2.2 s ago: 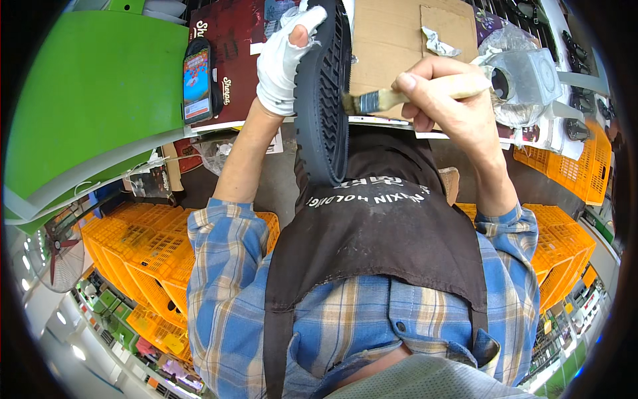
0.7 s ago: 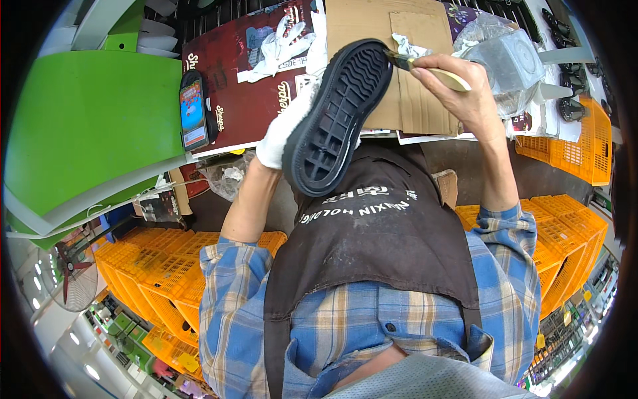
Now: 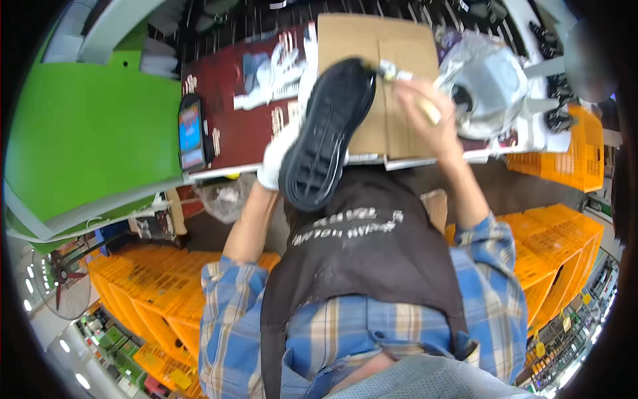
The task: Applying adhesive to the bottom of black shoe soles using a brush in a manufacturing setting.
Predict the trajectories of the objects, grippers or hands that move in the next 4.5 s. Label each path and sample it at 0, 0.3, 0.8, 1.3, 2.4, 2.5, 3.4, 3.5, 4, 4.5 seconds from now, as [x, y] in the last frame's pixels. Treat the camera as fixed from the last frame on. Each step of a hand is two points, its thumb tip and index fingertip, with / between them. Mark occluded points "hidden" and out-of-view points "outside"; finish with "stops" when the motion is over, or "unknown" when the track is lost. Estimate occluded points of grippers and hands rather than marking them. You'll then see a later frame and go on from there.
black shoe sole: [327, 133] [340, 114] outside outside hidden hidden hidden hidden hidden hidden
wooden-handled glue brush: [407, 92] [401, 95] [517, 118] [501, 119] [493, 102] [494, 102] [486, 88] stops
left hand: [301, 122]/[332, 122] [308, 109]/[346, 110] outside outside [271, 107]/[268, 99] [274, 106]/[271, 98] [275, 108]/[272, 102] [275, 108]/[272, 102] [280, 112]/[275, 104] [283, 112]/[278, 105]
right hand: [394, 106]/[391, 96] [394, 102]/[392, 91] [531, 131]/[520, 118] [506, 125]/[500, 114] [495, 99]/[492, 96] [498, 97]/[495, 96] [467, 95]/[476, 116] [451, 96]/[461, 110] [325, 137]/[329, 134] [301, 151]/[295, 137]

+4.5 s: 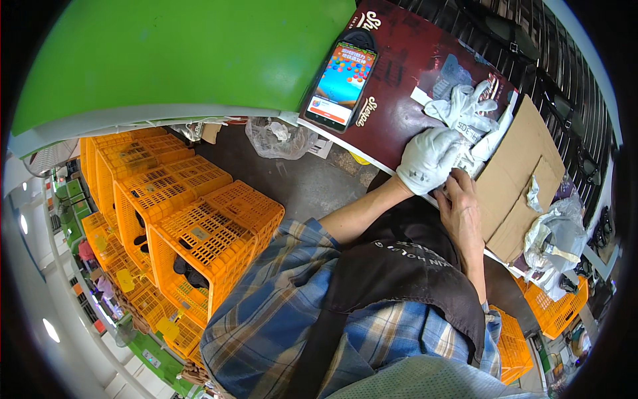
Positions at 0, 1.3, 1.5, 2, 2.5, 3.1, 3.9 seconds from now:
right hand: [442, 193]/[446, 177] [438, 259]/[439, 249] [444, 260]/[446, 248] [444, 248]/[443, 240] [473, 276]/[471, 266] [475, 354]/[476, 351] [434, 369]/[428, 372]

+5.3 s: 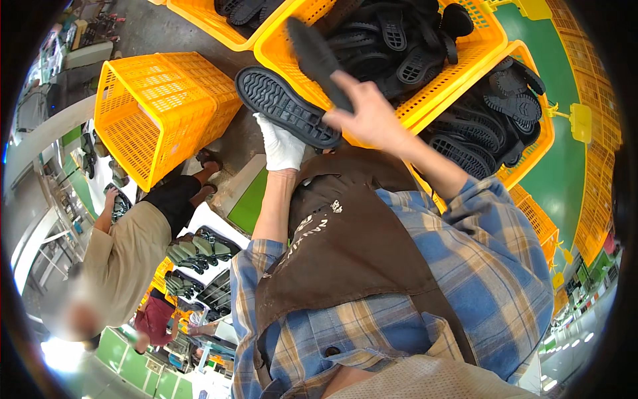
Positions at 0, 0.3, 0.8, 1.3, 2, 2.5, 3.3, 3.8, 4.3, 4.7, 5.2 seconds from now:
black shoe sole: [287, 108] [259, 98] [285, 120] hidden hidden hidden hidden hidden hidden hidden hidden
black shoe sole: [321, 64] [267, 131] [278, 140] [285, 144] [285, 147] hidden hidden hidden hidden hidden hidden
black shoe sole: hidden hidden [374, 49] [259, 157] [262, 164] hidden hidden hidden hidden hidden hidden
black shoe sole: hidden hidden hidden hidden [281, 80] hidden hidden [293, 126] [283, 144] hidden hidden
black shoe sole: hidden hidden hidden hidden hidden hidden [350, 22] [272, 143] [265, 166] [267, 165] [260, 224]
bunch of black shoe soles: hidden hidden hidden hidden hidden hidden hidden hidden [360, 32] [340, 41] [264, 147]
left hand: [255, 112]/[280, 90] [233, 127]/[260, 104] [243, 130]/[272, 110] [225, 167]/[252, 131] [223, 163]/[256, 133] unknown
right hand: [330, 116]/[338, 79] [358, 85]/[356, 57] [387, 64]/[368, 35] [313, 99]/[304, 77] [310, 101]/[300, 84] [349, 60]/[341, 47] [392, 47]/[368, 15] [330, 85]/[321, 75] [359, 42]/[343, 33] [348, 32]/[326, 21] [186, 136]/[163, 109]

